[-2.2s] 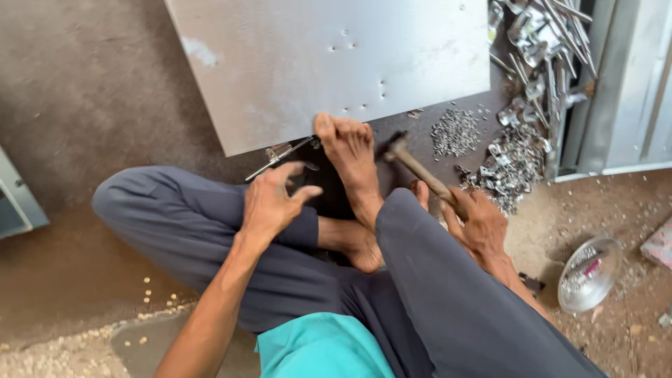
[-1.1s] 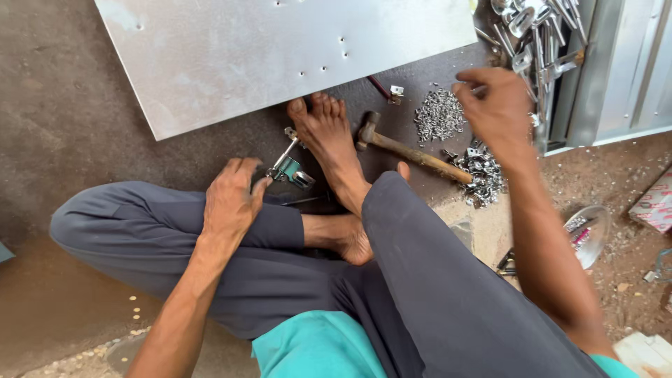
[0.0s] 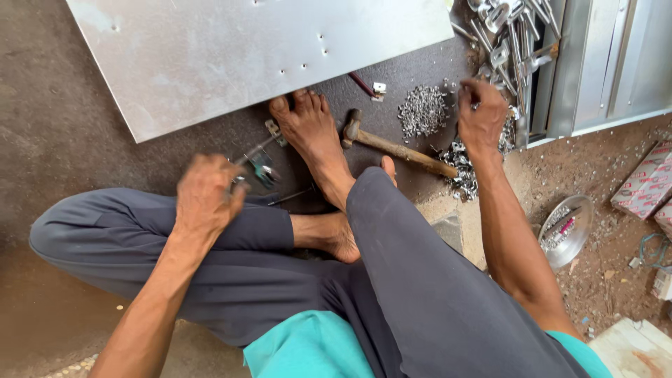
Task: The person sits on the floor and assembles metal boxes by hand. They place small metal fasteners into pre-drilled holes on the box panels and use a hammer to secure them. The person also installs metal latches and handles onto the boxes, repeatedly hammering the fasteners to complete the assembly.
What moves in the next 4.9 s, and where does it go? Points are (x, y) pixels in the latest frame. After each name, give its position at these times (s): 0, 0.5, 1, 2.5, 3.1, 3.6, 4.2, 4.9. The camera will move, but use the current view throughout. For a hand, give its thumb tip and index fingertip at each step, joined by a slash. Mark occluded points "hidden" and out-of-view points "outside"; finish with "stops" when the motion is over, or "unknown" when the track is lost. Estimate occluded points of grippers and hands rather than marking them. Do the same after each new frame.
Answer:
sheet metal box panel: (257, 50) (257, 50) (257, 50) (257, 50) (257, 50) (257, 50) (232, 2) outside
small metal bolt guide bracket: (263, 175) (263, 175) (213, 158) (293, 106) (311, 113) (310, 58) (300, 68) hidden
rectangular iron anvil block: hidden hidden hidden hidden hidden hidden (262, 99) (270, 54)
left hand: (243, 181)/(241, 168) (192, 168)/(190, 146) (232, 166)/(217, 142) (293, 129)/(291, 108) (301, 129)/(303, 111) (293, 58)/(291, 48) (164, 110)/(152, 84) (286, 55)/(301, 69)
right hand: (465, 86)/(465, 83) (468, 91)/(471, 93) (361, 108)/(364, 100) (308, 120)/(309, 112) (320, 107)/(314, 97) (324, 51)/(325, 45) (300, 80)/(301, 54) (312, 38)/(307, 57)

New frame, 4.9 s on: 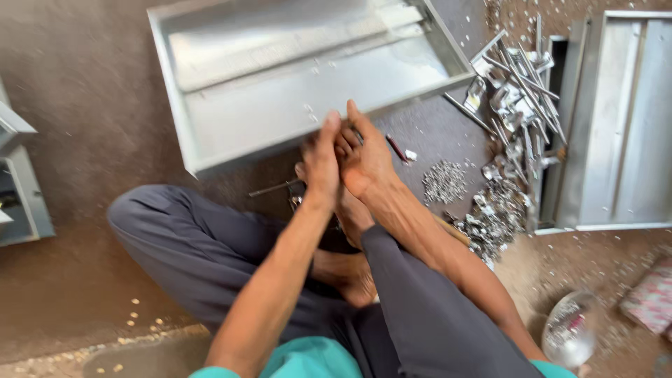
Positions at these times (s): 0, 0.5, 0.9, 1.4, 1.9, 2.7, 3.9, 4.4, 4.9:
sheet metal box panel: (307, 76) (286, 42) (284, 68) (267, 79) (282, 100) (283, 88) (329, 83) (331, 79) (332, 61)
wooden-handled hammer: (449, 228) (449, 228) (449, 228) (449, 228) (391, 164) (470, 185) (387, 129) (519, 192) (405, 196)
rectangular iron anvil block: (319, 118) (326, 98) hidden hidden hidden hidden (351, 111) stops
left hand: (332, 120)/(340, 131) (289, 57)/(291, 60) (304, 119)/(299, 125) (307, 135)/(307, 129) (315, 130)/(305, 116) (316, 128)/(289, 105) (328, 118)/(308, 101) (326, 117)/(308, 100) (388, 162)/(383, 157)
right hand: (356, 111)/(348, 124) (308, 116)/(332, 73) (379, 104)/(382, 98) (402, 181)/(411, 176) (405, 216)/(408, 203) (394, 180)/(399, 181) (405, 168)/(404, 180) (404, 173)/(403, 182) (413, 208)/(420, 210)

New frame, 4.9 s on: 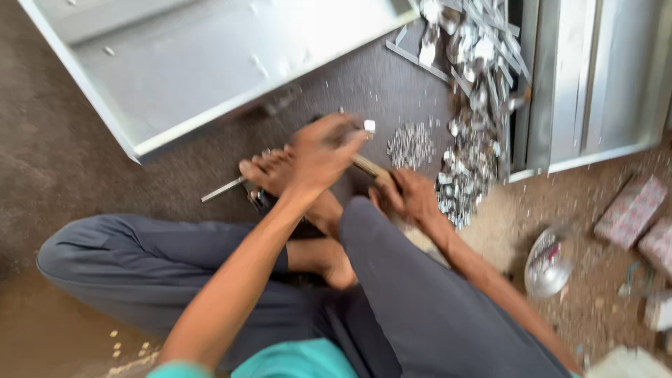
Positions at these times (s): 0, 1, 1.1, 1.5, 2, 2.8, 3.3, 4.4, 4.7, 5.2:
sheet metal box panel: (215, 53) (215, 53) (215, 53) (215, 53) (215, 53) (215, 53) (215, 53) outside outside outside
wooden-handled hammer: (370, 168) (330, 148) stops
small metal latch staple: (370, 127) (363, 114) (368, 112) (359, 112) (346, 129) (335, 145) (333, 145) outside outside hidden
left hand: (347, 132)/(341, 128) (361, 124)/(358, 107) (364, 121)/(363, 112) (354, 123)/(357, 118) (338, 133)/(341, 125) (325, 144)/(329, 137) (325, 143)/(327, 135) outside outside (234, 33)/(221, 28)
right hand: (387, 176)/(395, 176) (426, 119)/(426, 117) (403, 126)/(403, 122) (378, 119)/(379, 113) (355, 138)/(353, 129) (342, 145)/(340, 134) (343, 143)/(340, 125) outside outside (292, 14)/(269, 18)

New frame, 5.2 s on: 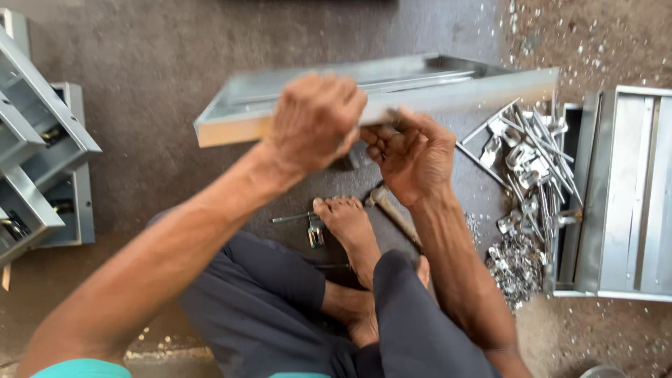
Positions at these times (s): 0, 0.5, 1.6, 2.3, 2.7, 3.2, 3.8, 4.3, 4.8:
sheet metal box panel: (373, 97) (369, 101) (347, 125) (357, 128) (361, 128) (358, 125) (368, 113) (376, 104) (380, 126)
wooden-handled hammer: (399, 220) (399, 220) (406, 221) (397, 177) (384, 167) (544, 271) (417, 242) stops
rectangular iron anvil block: (346, 160) hidden hidden hidden hidden hidden (377, 163) (355, 185) (355, 185)
left hand: (351, 114)/(344, 110) (340, 141)/(342, 138) (349, 175)/(346, 164) (347, 170)/(341, 155) (349, 171)/(337, 154) (342, 169)/(333, 151) (357, 133)/(357, 128) (342, 126)/(341, 130) (278, 120)/(262, 118)
right hand: (400, 113)/(380, 110) (380, 134)/(378, 138) (421, 246)/(436, 237) (412, 220)/(411, 221) (410, 208)/(418, 219) (418, 221)/(421, 221) (385, 186)/(403, 163) (364, 175)/(370, 160) (391, 175)/(391, 156)

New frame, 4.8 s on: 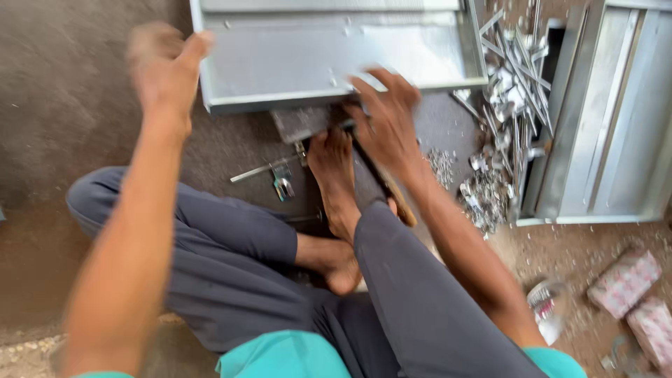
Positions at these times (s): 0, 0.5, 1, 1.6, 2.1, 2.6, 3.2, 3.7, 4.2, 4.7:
sheet metal box panel: (338, 44) (334, 37) (338, 44) (334, 42) (337, 8) (330, 67) (352, 78) (323, 85) stops
wooden-handled hammer: (382, 178) (408, 161) (365, 108) (364, 121) (383, 145) hidden hidden (416, 184) stops
sliding bolt latch with hasp: (276, 171) (276, 171) (276, 171) (276, 171) (276, 171) (253, 170) (233, 169) (226, 104) (280, 106) (296, 68)
left hand: (209, 34)/(189, 33) (255, 76)/(234, 59) (258, 75)/(234, 52) (255, 77)/(235, 59) (310, 118)/(292, 83) (231, 36)/(246, 54) (274, 161)/(282, 156) (211, 93)/(208, 83) (280, 99)/(278, 88) (332, 75)/(330, 55)
right hand: (352, 106)/(353, 82) (412, 196)/(416, 185) (383, 151)/(389, 161) (376, 158)/(381, 160) (397, 179)/(405, 169) (378, 167)/(372, 155) (426, 153)/(411, 157) (456, 149)/(459, 147) (446, 148)/(450, 138) (458, 131)/(460, 130)

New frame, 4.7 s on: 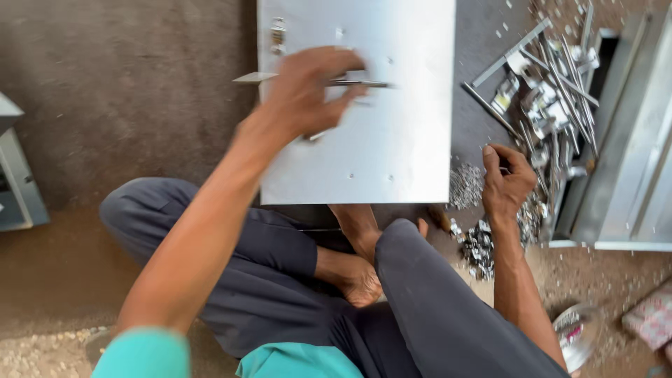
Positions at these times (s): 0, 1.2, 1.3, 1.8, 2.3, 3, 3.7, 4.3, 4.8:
sheet metal box panel: (357, 94) (357, 94) (357, 94) (349, 84) (343, 112) (343, 115) (334, 107) stops
sliding bolt latch with hasp: (326, 86) (293, 26) (293, 25) (297, 31) (306, 91) (302, 94) (301, 94) (303, 93) (309, 93)
left hand: (361, 91)/(360, 71) (315, 22)/(309, 14) (315, 22)/(309, 14) (257, 38)/outside (317, 106)/(307, 72) (317, 88)/(311, 68) (325, 85)/(322, 75) (324, 87)/(324, 73) (353, 284)/(379, 258)
right hand: (488, 148)/(490, 147) (323, 1)/(325, 3) outside/(325, 2) outside (424, 39)/(428, 48) (417, 35)/(421, 40) (327, 62)/(332, 63) (350, 53)/(348, 60) (339, 89)/(341, 83)

